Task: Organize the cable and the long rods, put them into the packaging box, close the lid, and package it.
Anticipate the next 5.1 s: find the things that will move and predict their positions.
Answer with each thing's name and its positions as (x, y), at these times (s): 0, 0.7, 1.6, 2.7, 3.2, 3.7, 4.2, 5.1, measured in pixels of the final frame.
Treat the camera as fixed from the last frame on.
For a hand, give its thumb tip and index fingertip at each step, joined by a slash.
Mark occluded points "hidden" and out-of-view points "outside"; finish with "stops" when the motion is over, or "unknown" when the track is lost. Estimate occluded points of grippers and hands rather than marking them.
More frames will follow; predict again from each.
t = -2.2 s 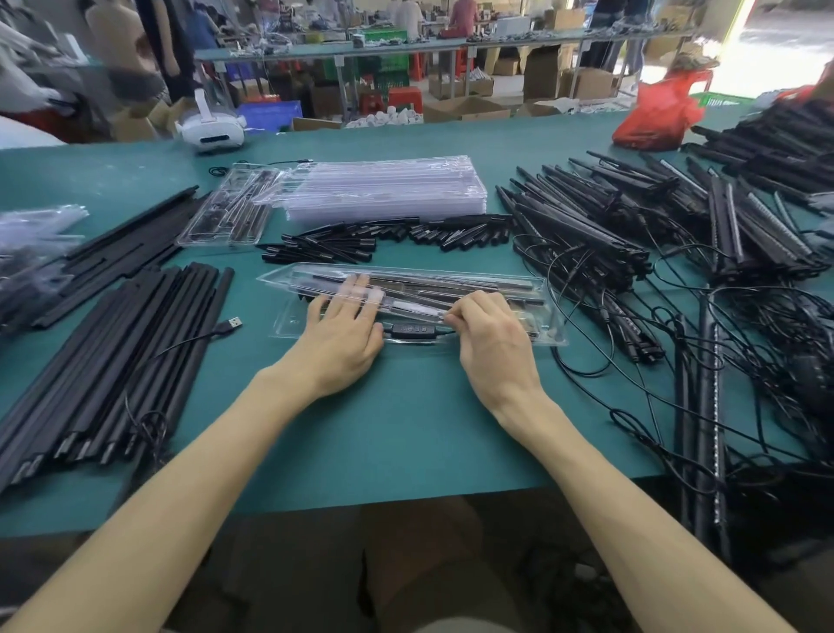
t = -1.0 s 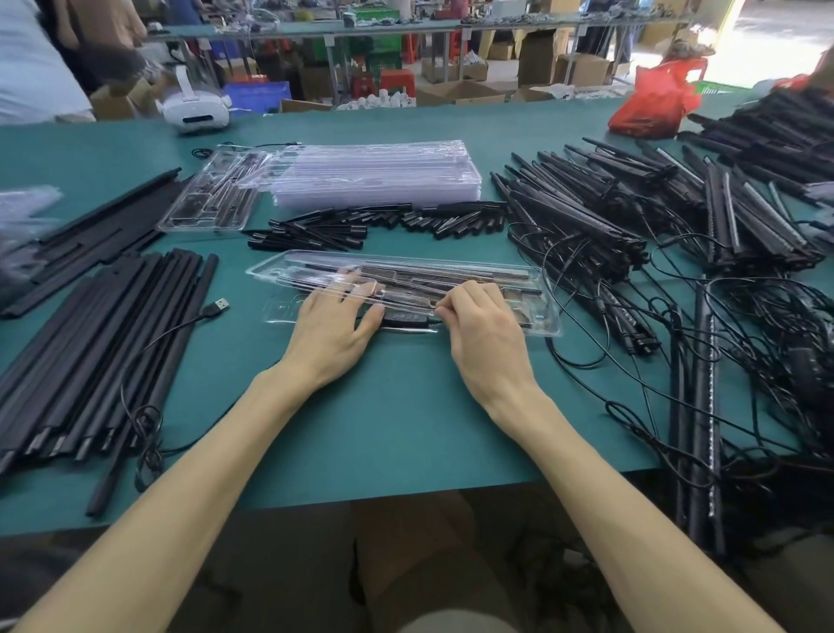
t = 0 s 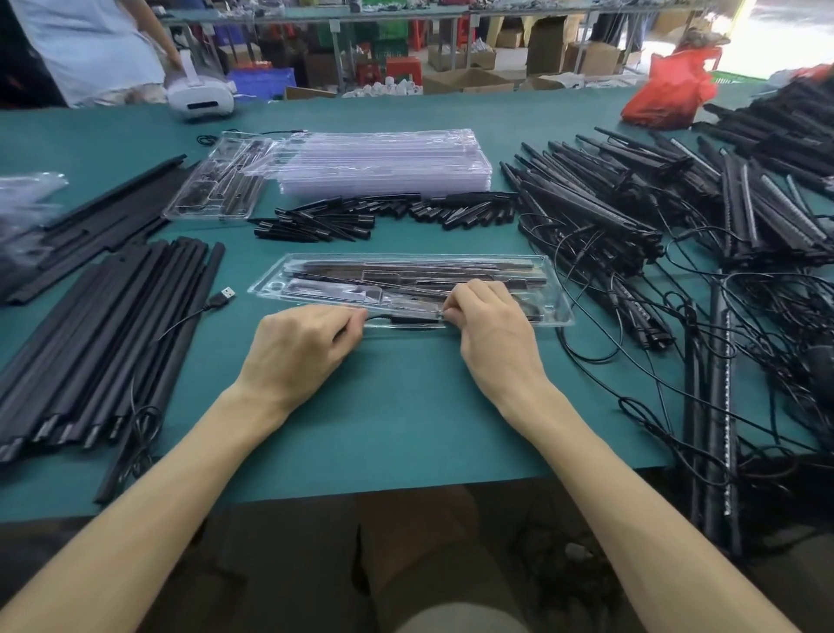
left hand: (354, 307)/(337, 335) (325, 330)/(323, 291) (210, 332)/(282, 297) (262, 325)/(276, 299) (416, 329)/(409, 301) (414, 322)/(405, 307) (395, 299)/(398, 307) (396, 305)/(402, 301)
right hand: (457, 307)/(456, 316) (459, 310)/(458, 322) (464, 312)/(458, 312) (424, 326)/(429, 302) (424, 326)/(429, 304) (451, 318)/(441, 310) (447, 299)/(439, 301) (453, 289)/(446, 308)

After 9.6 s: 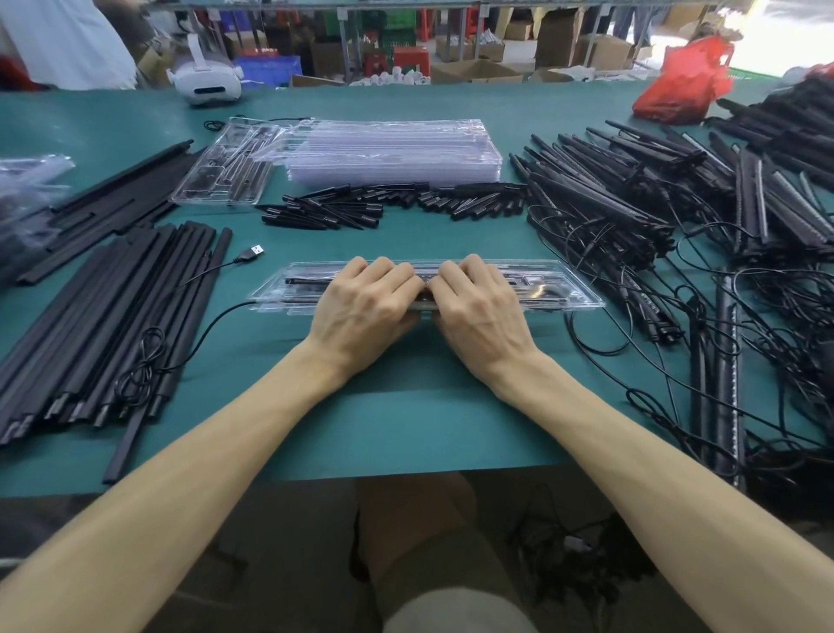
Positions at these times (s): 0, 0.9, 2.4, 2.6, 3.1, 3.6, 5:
clear plastic package filled with rods and USB cable: (426, 286) (425, 286) (447, 288) (431, 278) (382, 230) (292, 124) (228, 155)
left hand: (408, 296)/(403, 296) (410, 293)/(407, 293) (390, 289)/(407, 254) (353, 274)/(351, 220) (311, 268)/(277, 227) (344, 260)/(353, 259) unknown
right hand: (462, 287)/(451, 301) (460, 292)/(452, 302) (554, 293)/(533, 291) (519, 309)/(508, 305) (460, 285)/(443, 278) (363, 165)/(352, 155) (194, 169)/(197, 181)

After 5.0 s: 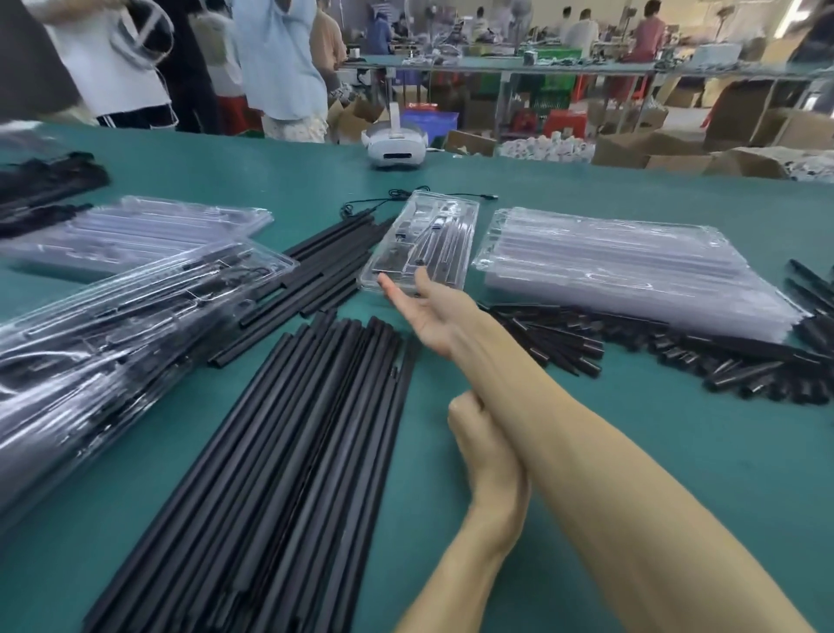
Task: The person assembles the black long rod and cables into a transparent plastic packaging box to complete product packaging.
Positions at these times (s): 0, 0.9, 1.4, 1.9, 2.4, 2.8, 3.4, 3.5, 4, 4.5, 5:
open clear plastic clamshell tray: (619, 251) (619, 251) (632, 267) (686, 322) (747, 459) (742, 537) (748, 596) (735, 587) (703, 586) (688, 586) (713, 614)
right hand: (406, 272)/(399, 278) (443, 292)/(435, 287) (634, 333)/(617, 312) (623, 328)/(620, 331) (708, 494)/(712, 523) outside outside outside (735, 627)/(711, 581) (776, 573)/(797, 503) (789, 595)/(803, 512)

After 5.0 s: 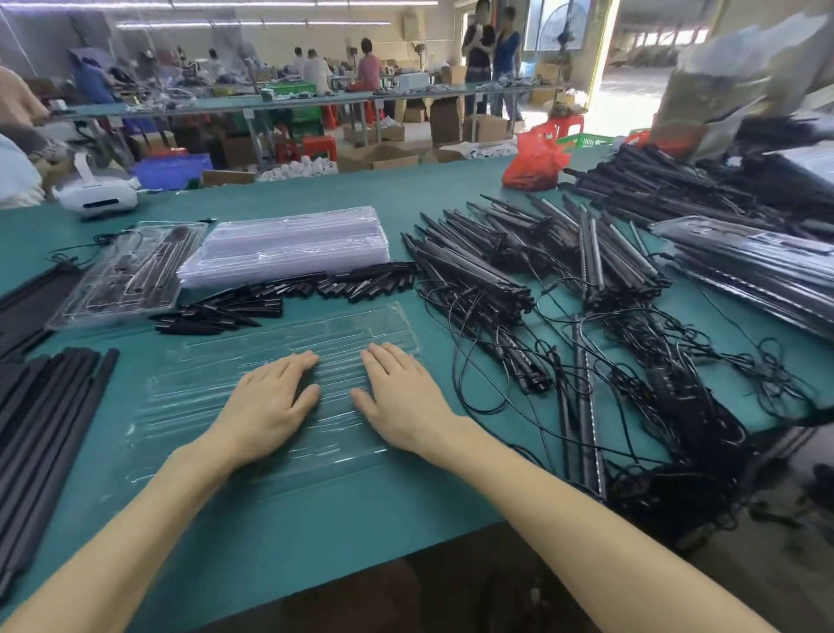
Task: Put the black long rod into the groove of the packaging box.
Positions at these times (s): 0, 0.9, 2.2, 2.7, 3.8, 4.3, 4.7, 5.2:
long black rod: (63, 457) (58, 484) (266, 373) (276, 374) (280, 391) stops
left hand: (315, 384)/(315, 355) (104, 378)/(89, 368) (227, 353)/(235, 372) (256, 377)/(249, 378) (270, 386)/(260, 388) (272, 391)/(271, 388) stops
right hand: (354, 385)/(367, 342) (357, 383)/(367, 339) (357, 385)/(367, 341) (354, 383)/(367, 344) (384, 372)/(381, 362) (384, 373)/(374, 361) (380, 375)/(369, 364) (382, 377)/(377, 365)

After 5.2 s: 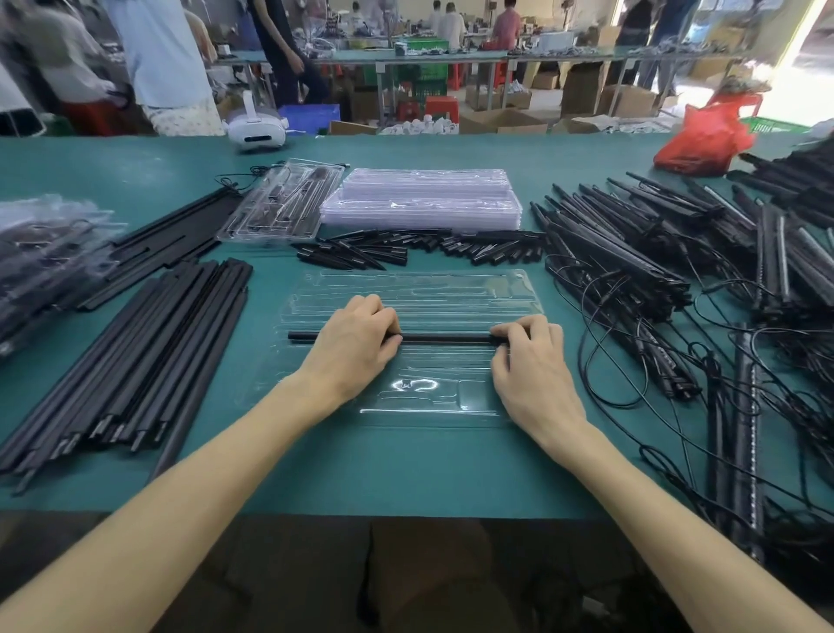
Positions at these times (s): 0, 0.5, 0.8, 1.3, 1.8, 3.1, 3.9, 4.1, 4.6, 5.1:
short black pointed stake: hidden hidden (382, 254) (382, 252) (430, 276) (453, 363) stops
left hand: (398, 331)/(392, 332) (387, 279)/(388, 266) (375, 259)/(388, 240) (385, 260)/(386, 255) (436, 281)/(438, 266) (476, 364)/(466, 355) (463, 366)/(465, 356) (469, 339)/(471, 339) (479, 319)/(466, 295) (497, 328)/(470, 306)
right hand: (504, 344)/(499, 332) (501, 351)/(495, 331) (500, 356)/(495, 336) (501, 360)/(496, 342) (501, 355)/(497, 336) (488, 341)/(502, 342) (490, 348)/(499, 341) (489, 349)/(500, 342) (497, 335)/(505, 326) (529, 318)/(524, 311)

